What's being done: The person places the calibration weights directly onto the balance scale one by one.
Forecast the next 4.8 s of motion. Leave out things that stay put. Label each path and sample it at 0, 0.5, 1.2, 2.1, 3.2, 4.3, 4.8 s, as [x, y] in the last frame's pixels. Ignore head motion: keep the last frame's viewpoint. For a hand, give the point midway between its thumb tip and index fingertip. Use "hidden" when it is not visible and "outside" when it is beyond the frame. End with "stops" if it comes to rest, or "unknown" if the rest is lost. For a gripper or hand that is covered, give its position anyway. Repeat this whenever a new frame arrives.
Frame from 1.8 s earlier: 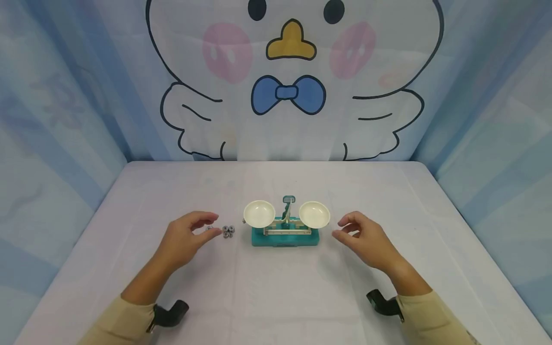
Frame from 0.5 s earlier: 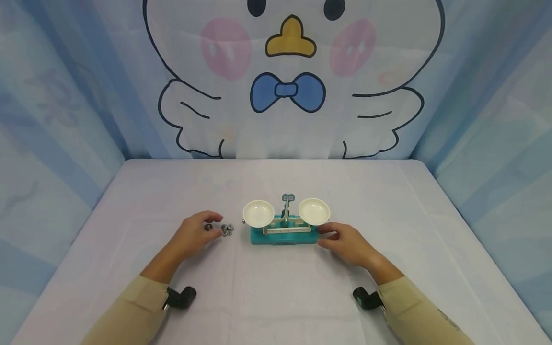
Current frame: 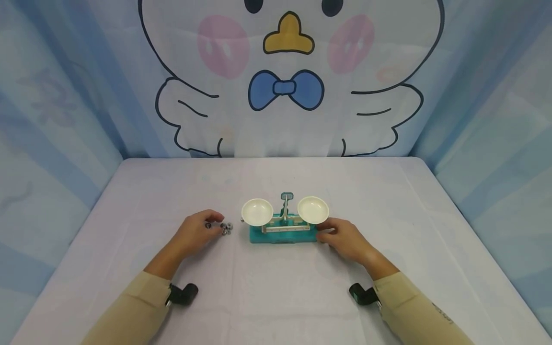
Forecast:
medium silver calibration weight: [223, 225] [224, 225] [224, 225] [224, 221] [253, 205] [258, 208] [259, 208]
left hand: [225, 223] [225, 224] [227, 223] [226, 219] [257, 205] [263, 207] [264, 207]

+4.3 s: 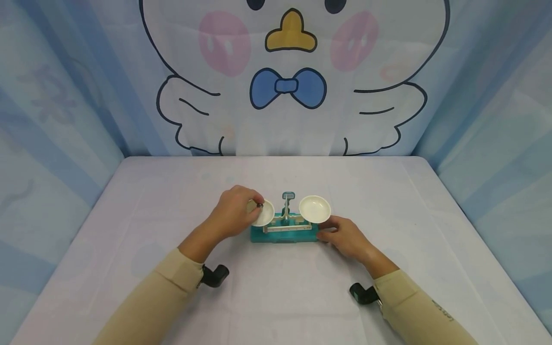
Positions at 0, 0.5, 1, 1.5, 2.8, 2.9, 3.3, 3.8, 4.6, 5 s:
medium silver calibration weight: [231, 225] [231, 225] [231, 225] [231, 225] [231, 225] [231, 225] [231, 223] [230, 221] [236, 204] [248, 208]
left hand: [264, 206] [265, 206] [266, 205] [252, 201] [235, 221] [235, 221] [234, 220] [233, 218] [241, 203] [251, 207]

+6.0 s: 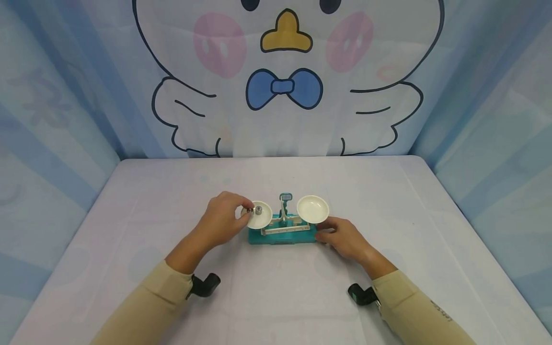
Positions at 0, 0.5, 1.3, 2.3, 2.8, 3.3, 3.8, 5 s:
small silver calibration weight: [223, 234] [223, 234] [223, 234] [223, 234] [223, 234] [223, 234] [223, 232] [235, 220]
left hand: [254, 211] [253, 210] [254, 209] [237, 212] [227, 225] [227, 231] [226, 233] [240, 218]

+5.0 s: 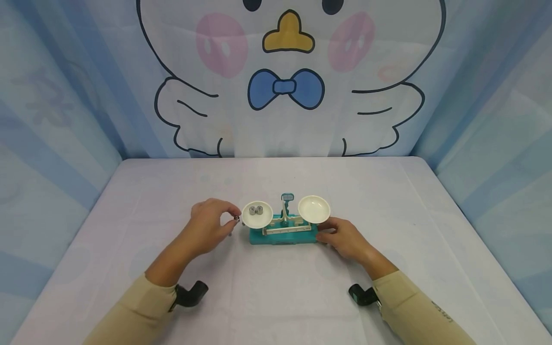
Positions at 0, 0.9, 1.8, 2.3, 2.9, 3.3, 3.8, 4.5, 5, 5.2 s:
small silver calibration weight: [236, 219] [251, 215] stops
left hand: [241, 218] [256, 216] [256, 217] [256, 216] [254, 216] [252, 214] [239, 216] [233, 229] stops

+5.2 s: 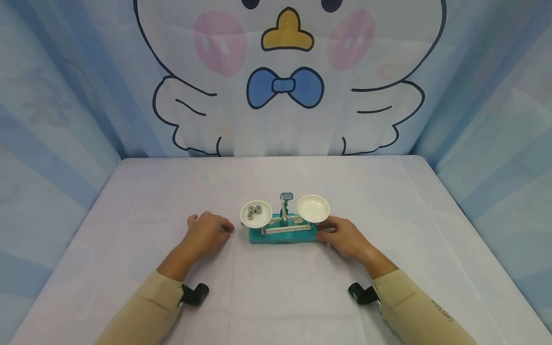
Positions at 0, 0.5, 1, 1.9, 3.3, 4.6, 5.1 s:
tiny silver calibration weight: [229, 232] [232, 228] [237, 219] [256, 214] stops
left hand: [233, 232] [235, 229] [240, 217] [260, 213] [262, 215] [262, 213] [252, 211]

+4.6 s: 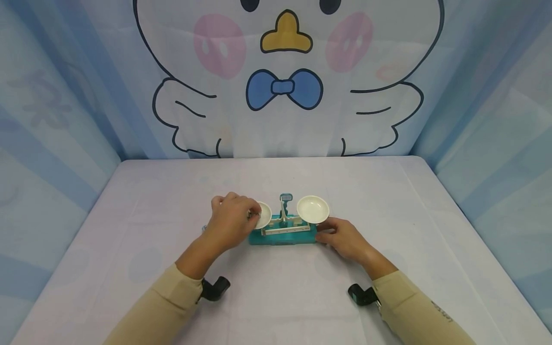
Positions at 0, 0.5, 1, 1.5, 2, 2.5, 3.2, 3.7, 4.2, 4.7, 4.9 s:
large silver calibration weight: [204, 230] [204, 230] [204, 230] [204, 230] [204, 230] [207, 229] [207, 229] [206, 229] [216, 211] [265, 195] [283, 193]
left hand: [261, 214] [252, 213] [226, 217] [214, 225] [213, 228] [211, 229] [212, 229] [211, 230] [221, 210] [269, 196] [287, 195]

